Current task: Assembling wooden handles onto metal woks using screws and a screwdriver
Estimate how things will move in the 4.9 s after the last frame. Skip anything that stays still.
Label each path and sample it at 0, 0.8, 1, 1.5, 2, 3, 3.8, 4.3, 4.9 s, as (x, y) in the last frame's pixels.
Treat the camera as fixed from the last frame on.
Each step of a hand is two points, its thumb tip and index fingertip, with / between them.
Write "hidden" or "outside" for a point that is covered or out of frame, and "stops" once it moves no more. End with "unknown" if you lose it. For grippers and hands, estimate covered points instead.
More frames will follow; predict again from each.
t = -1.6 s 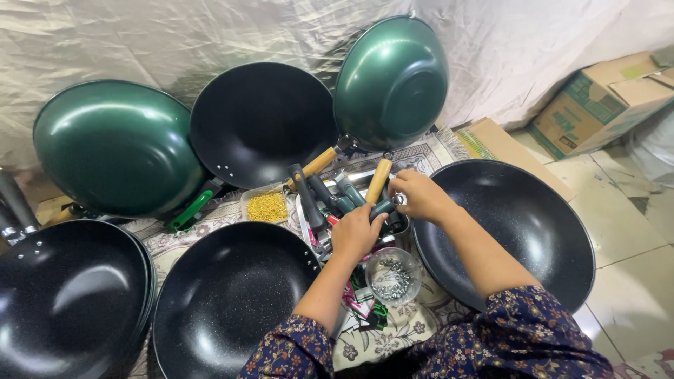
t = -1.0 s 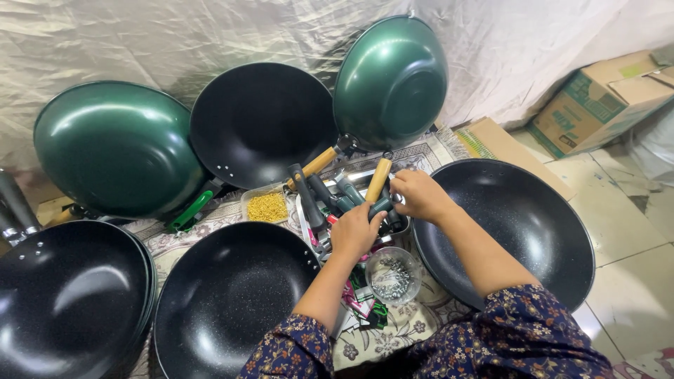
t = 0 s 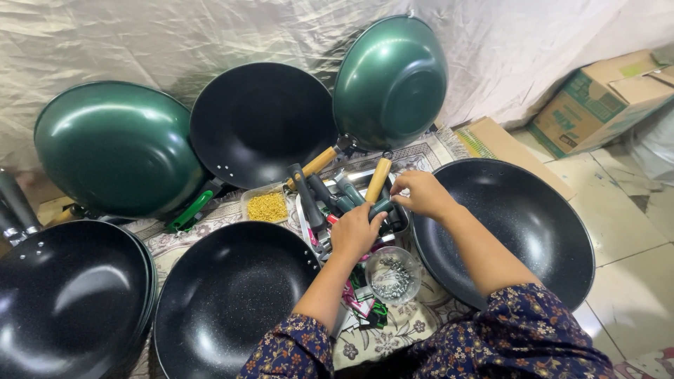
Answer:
dark green wok handle: (376, 211) (377, 211) (377, 210) (377, 211) (376, 210) (376, 211) (374, 214) (360, 220) (361, 219)
left hand: (383, 213)/(372, 208) (383, 213)/(372, 208) (384, 213)/(372, 208) (384, 213)/(373, 208) (384, 213)/(373, 208) (384, 212)/(373, 207) (383, 226)/(369, 209) (339, 247)/(333, 228) (331, 250)/(326, 235)

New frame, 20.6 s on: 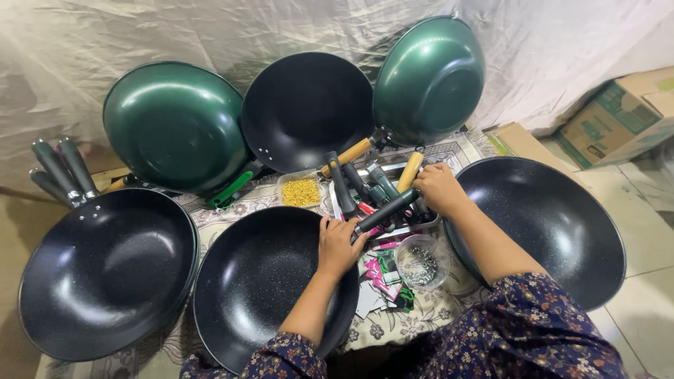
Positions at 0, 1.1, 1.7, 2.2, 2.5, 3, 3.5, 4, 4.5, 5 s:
small gold bead chain: hidden hidden hidden (295, 187) (310, 201) (333, 233) (338, 245) (342, 252) (339, 258) (340, 259)
left hand: (369, 234)/(357, 221) (286, 192)/(292, 190) (287, 191)/(290, 190) (293, 194)/(293, 193) (298, 212)/(299, 209) (315, 242)/(318, 237) (321, 252)/(318, 250) (339, 259)/(340, 257) (340, 262)/(346, 259) (341, 262)/(345, 262)
right hand: (421, 189)/(419, 190) (305, 192)/(302, 193) (294, 191)/(295, 192) (300, 182)/(301, 179) (322, 192)/(321, 188) (356, 228)/(354, 224) (364, 247)/(362, 242) (351, 259)/(344, 247) (341, 267)/(332, 253) (344, 261)/(342, 255)

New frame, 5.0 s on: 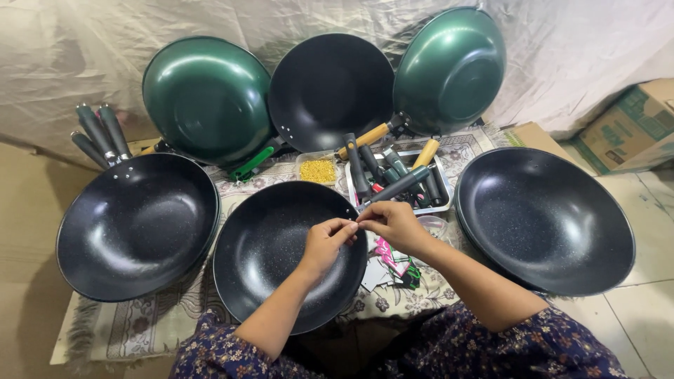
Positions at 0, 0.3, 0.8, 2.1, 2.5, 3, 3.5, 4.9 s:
small gold bead chain: (356, 222) (360, 223) (382, 205) (379, 216) (363, 227) (361, 223) stops
green and black label tag: hidden hidden hidden (376, 233) (366, 243) (367, 239) stops
left hand: (357, 225)/(361, 227) (360, 223)/(362, 226) (380, 218)/(386, 218) (367, 231)/(367, 221) (358, 238)/(357, 226) (360, 232)/(358, 222) (363, 232)/(359, 222) (368, 231)/(362, 219)
right hand: (359, 224)/(358, 219) (361, 227)/(362, 221) (384, 200)/(384, 197) (388, 209)/(389, 208) (370, 227)/(367, 224) (366, 222)/(366, 219) stops

